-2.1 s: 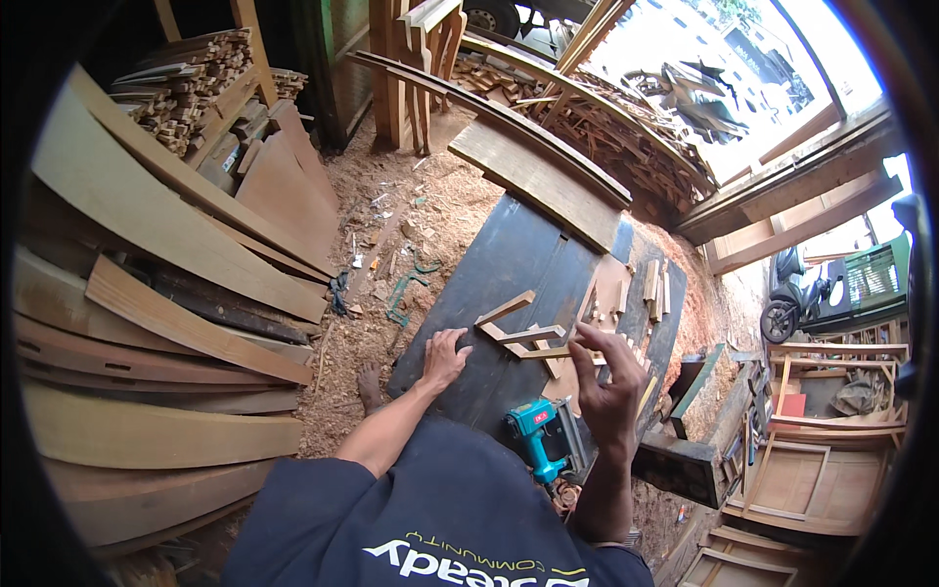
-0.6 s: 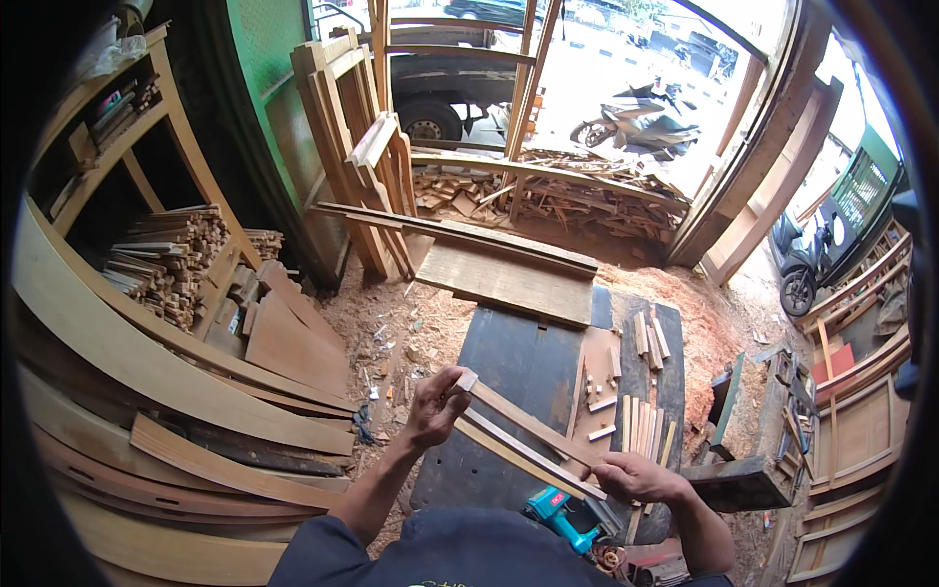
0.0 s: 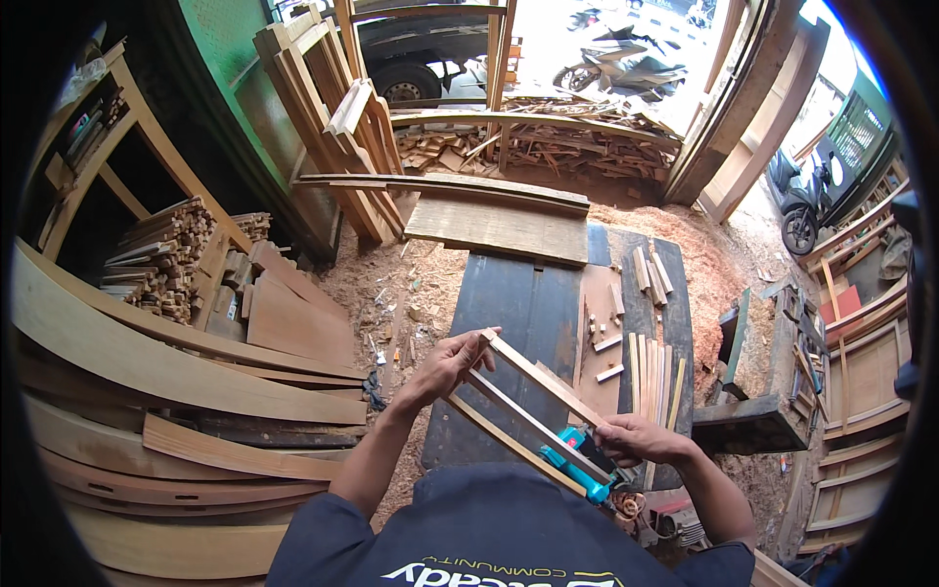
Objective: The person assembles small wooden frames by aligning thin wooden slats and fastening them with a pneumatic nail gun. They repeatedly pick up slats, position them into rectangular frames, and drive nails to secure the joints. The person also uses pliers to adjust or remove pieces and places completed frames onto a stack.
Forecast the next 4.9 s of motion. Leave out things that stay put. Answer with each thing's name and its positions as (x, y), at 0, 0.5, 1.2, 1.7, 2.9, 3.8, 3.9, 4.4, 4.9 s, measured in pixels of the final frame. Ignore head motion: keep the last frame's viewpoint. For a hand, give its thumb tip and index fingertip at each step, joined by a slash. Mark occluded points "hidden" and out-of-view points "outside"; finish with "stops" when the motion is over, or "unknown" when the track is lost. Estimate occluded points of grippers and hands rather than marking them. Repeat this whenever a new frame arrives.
wooden frame (crosspiece with middle slat): (528, 420) (533, 431) (546, 440) (550, 406) (548, 361) (542, 369) (542, 369) (545, 367) (550, 391)
thin yellowish wooden slat: (514, 446) (514, 456) (521, 470) (542, 423) (567, 398) (553, 410) (553, 410) (552, 411) (545, 424)
pale brown wooden slat: (543, 379) (546, 383) (563, 393) (562, 375) (538, 315) (539, 329) (541, 330) (540, 331) (562, 358)
left hand: (481, 337)/(498, 340) (497, 341)/(492, 363) (516, 346)/(514, 365) (514, 344)/(505, 354) (439, 343)/(460, 345) (456, 339)/(473, 349) (460, 345)/(477, 356) (473, 356)/(479, 383) (494, 361)/(487, 372)
right hand: (600, 428)/(591, 442) (580, 419)/(588, 434) (593, 435)/(610, 434) (606, 411)/(601, 408) (667, 368)/(669, 351) (539, 420)/(558, 407) (538, 417)/(559, 407) (530, 414)/(550, 412) (523, 415)/(534, 427)

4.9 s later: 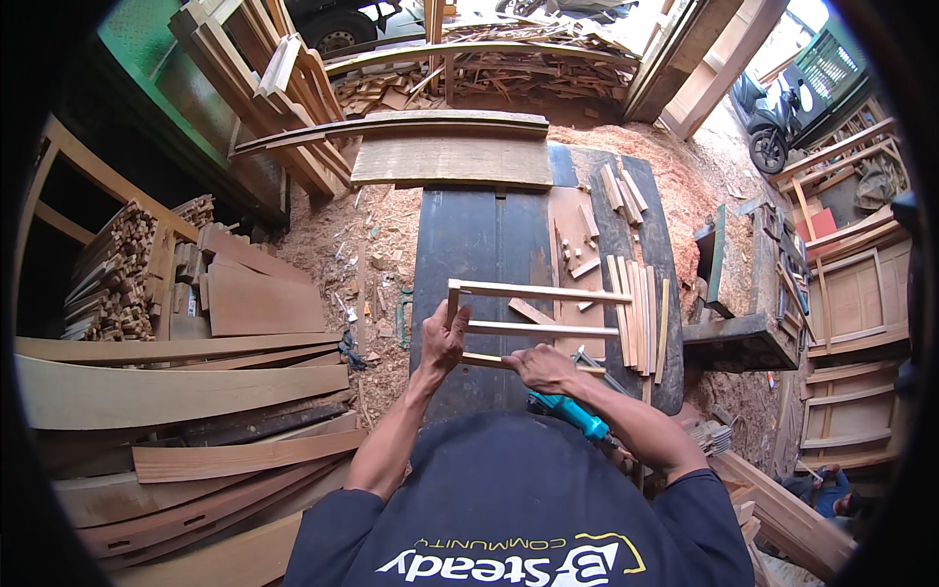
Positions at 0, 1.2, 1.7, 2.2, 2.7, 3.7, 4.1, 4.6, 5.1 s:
wooden frame (crosspiece with middle slat): (531, 330) (449, 191) (410, 305) (505, 271) (682, 397) (821, 362) (832, 400) (848, 382) (810, 402)
thin yellowish wooden slat: (531, 365) (511, 345) (500, 352) (500, 352) (500, 352) hidden hidden hidden hidden
pale brown wooden slat: (540, 292) (413, 145) (415, 279) (517, 240) (697, 378) (833, 335) (840, 375) (852, 360) (813, 404)
left hand: (466, 306)/(460, 318) (367, 258)/(400, 279) (397, 349)/(409, 365) (446, 306)/(443, 332) (650, 437)/(652, 452) (808, 382)/(809, 386) (820, 391)/(817, 398) (836, 370)/(833, 379) (817, 382)/(812, 378)
right hand: (506, 359)/(519, 370) (507, 341)/(524, 322) (487, 437)/(495, 428) outside outside outside outside (710, 523)/(707, 531) (773, 457)/(772, 458)

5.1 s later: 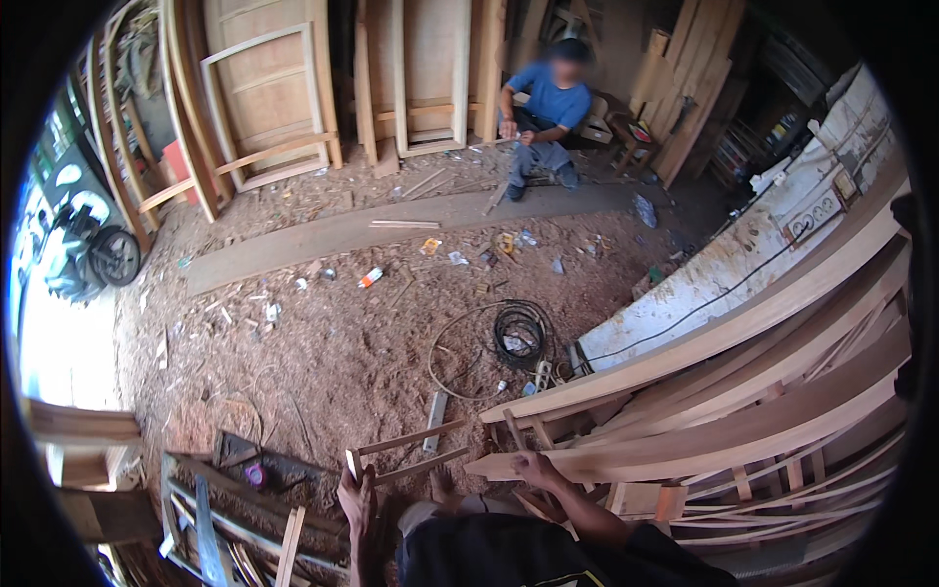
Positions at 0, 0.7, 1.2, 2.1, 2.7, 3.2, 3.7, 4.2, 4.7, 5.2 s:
wooden frame (crosspiece with middle slat): (411, 470) (541, 206) (636, 171) (707, 157) (730, 163) (743, 163) (738, 153) (739, 152) (735, 159) (738, 150)
pale brown wooden slat: (411, 437) hidden hidden hidden (721, 153) (729, 152) (736, 151) stops
left hand: (368, 464)/(363, 472) (539, 215)/(545, 207) (634, 174)/(635, 171) (702, 158)/(707, 156) (723, 151)/(726, 150) (741, 160)/(746, 162) (733, 149)/(738, 153) (731, 148)/(735, 152) (723, 145)/(727, 149) (734, 148)/(741, 153)
right hand: (510, 463)/(512, 451) (555, 215)/(554, 212) (640, 173)/(639, 171) (709, 157)/(710, 163) (723, 158)/(718, 162) (742, 164)/(742, 166) (739, 151)/(738, 155) stops

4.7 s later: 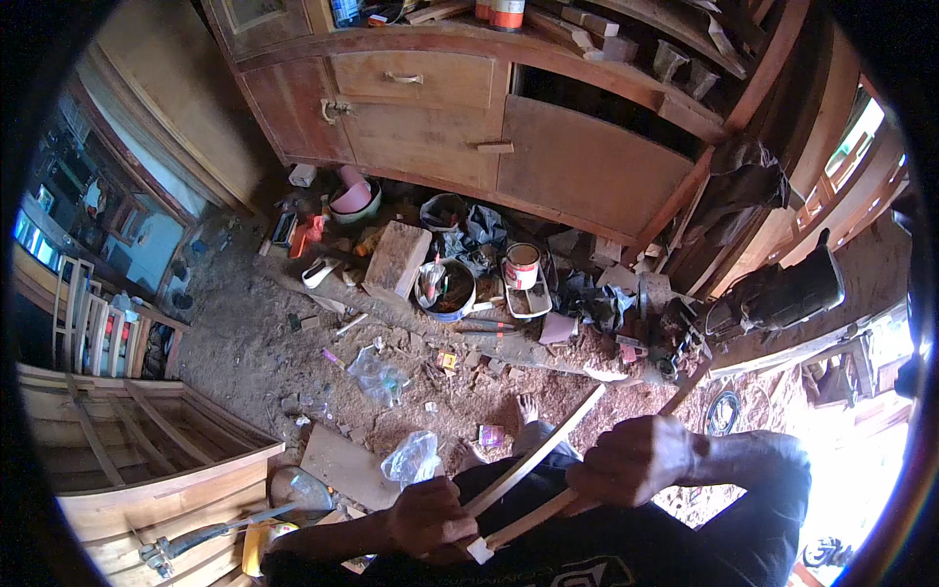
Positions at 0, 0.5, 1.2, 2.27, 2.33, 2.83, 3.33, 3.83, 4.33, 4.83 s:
wooden frame (crosspiece with middle slat): (528, 461) (477, 493) (471, 540) (415, 338) (412, 358) (371, 460) (403, 414) (519, 394) (737, 427) (805, 416)
pale brown wooden slat: (605, 477) (583, 460) (498, 560) (723, 262) (696, 290) (671, 354) (643, 410) (615, 456) (703, 510) (775, 475)
pliers with black and orange handles: (481, 326) (481, 326) (481, 326) (481, 326) (481, 326) (481, 326) (481, 326) (628, 445) (729, 497) (792, 463)
left hand: (481, 550)/(480, 526) (491, 514)/(464, 469) outside/(441, 573) (362, 394)/(355, 401) (372, 378)/(363, 389) (346, 472)/(344, 477) (384, 424)/(375, 413) (512, 398)/(516, 384) (737, 400)/(733, 393) (802, 409)/(798, 400)
right hand: (579, 505)/(590, 476) (557, 470)/(569, 446) (541, 553)/(537, 541) (716, 282)/(715, 286) (688, 299)/(687, 303) (492, 349)/(498, 345) (483, 380)/(485, 375) (613, 449)/(609, 449) (717, 492)/(710, 495) (778, 467)/(770, 471)

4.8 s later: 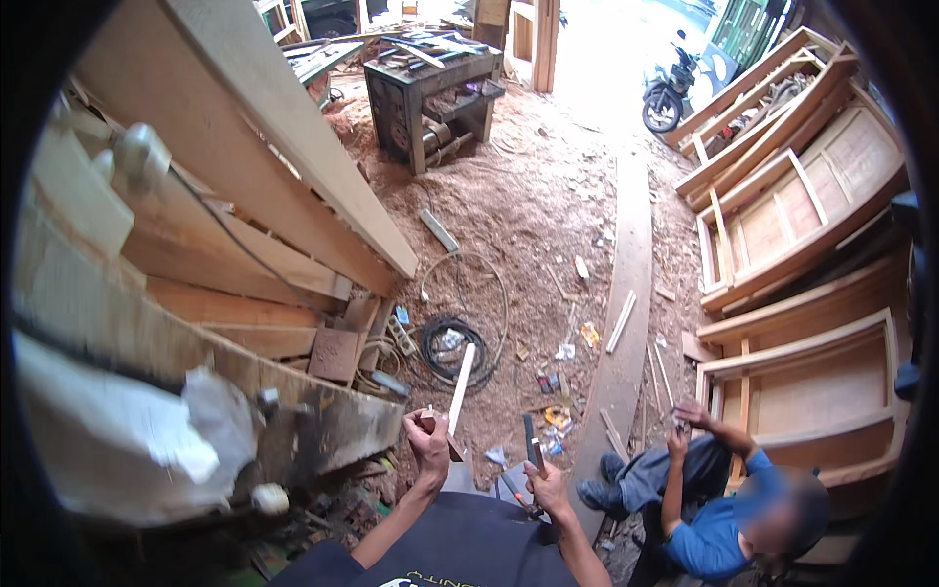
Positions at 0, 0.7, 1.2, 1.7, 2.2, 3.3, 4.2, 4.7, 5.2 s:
wooden frame (crosspiece with middle slat): (459, 393) (421, 175) (360, 100) (291, 100) (259, 105) (204, 112) (180, 158) (173, 176) (198, 87)
pale brown wooden slat: (538, 467) (519, 164) (410, 100) (346, 69) (305, 53) (271, 46) (254, 92) (264, 79) (267, 72)
pliers with black and orange handles: (528, 467) (508, 153) (397, 96) (346, 41) (300, 56) (263, 53) (259, 95) stops
left hand: (442, 417)/(426, 415) (424, 194)/(406, 199) (361, 107)/(350, 110) (292, 100)/(285, 108) (260, 103)/(257, 106) (196, 113)/(195, 120) (165, 167)/(165, 171) (163, 177)/(168, 182) (181, 100)/(180, 103)
right hand: (526, 465)/(526, 476) (508, 177)/(511, 181) (406, 110)/(405, 115) (353, 51)/(353, 53) (306, 63)/(305, 62) (270, 57)/(266, 58) (260, 95)/(261, 96) (263, 80)/(267, 79) (249, 104)/(256, 94)

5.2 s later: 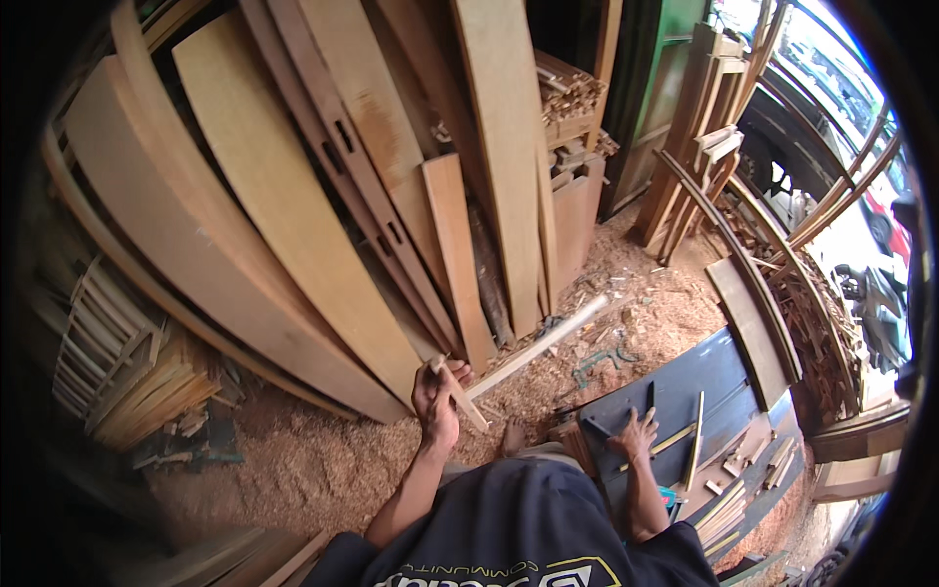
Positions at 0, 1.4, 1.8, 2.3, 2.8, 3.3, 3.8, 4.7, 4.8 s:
wooden frame (crosspiece with middle slat): (528, 354) (678, 334) (723, 385) (716, 391) (733, 393) (731, 384) (701, 426) (688, 410) (681, 410)
pliers with black and orange handles: (628, 429) (667, 425) (694, 479) (695, 495) (698, 475) (699, 428) (683, 417) (663, 413) (655, 412)
left hand: (443, 373)/(440, 361) (575, 280)/(590, 294) (630, 335)/(644, 343) (632, 364)/(641, 367) (647, 324)/(661, 335) (666, 318)/(655, 343) (675, 302)/(664, 341) (660, 323)/(647, 350) (655, 330)/(642, 355)
right hand: (607, 442)/(637, 409) (716, 444)/(735, 423) (734, 495)/(750, 475) (734, 511)/(749, 495) (732, 497)/(752, 487) (719, 435)/(722, 425) (723, 423)/(726, 415) (692, 409)/(699, 411) (686, 409)/(692, 411)

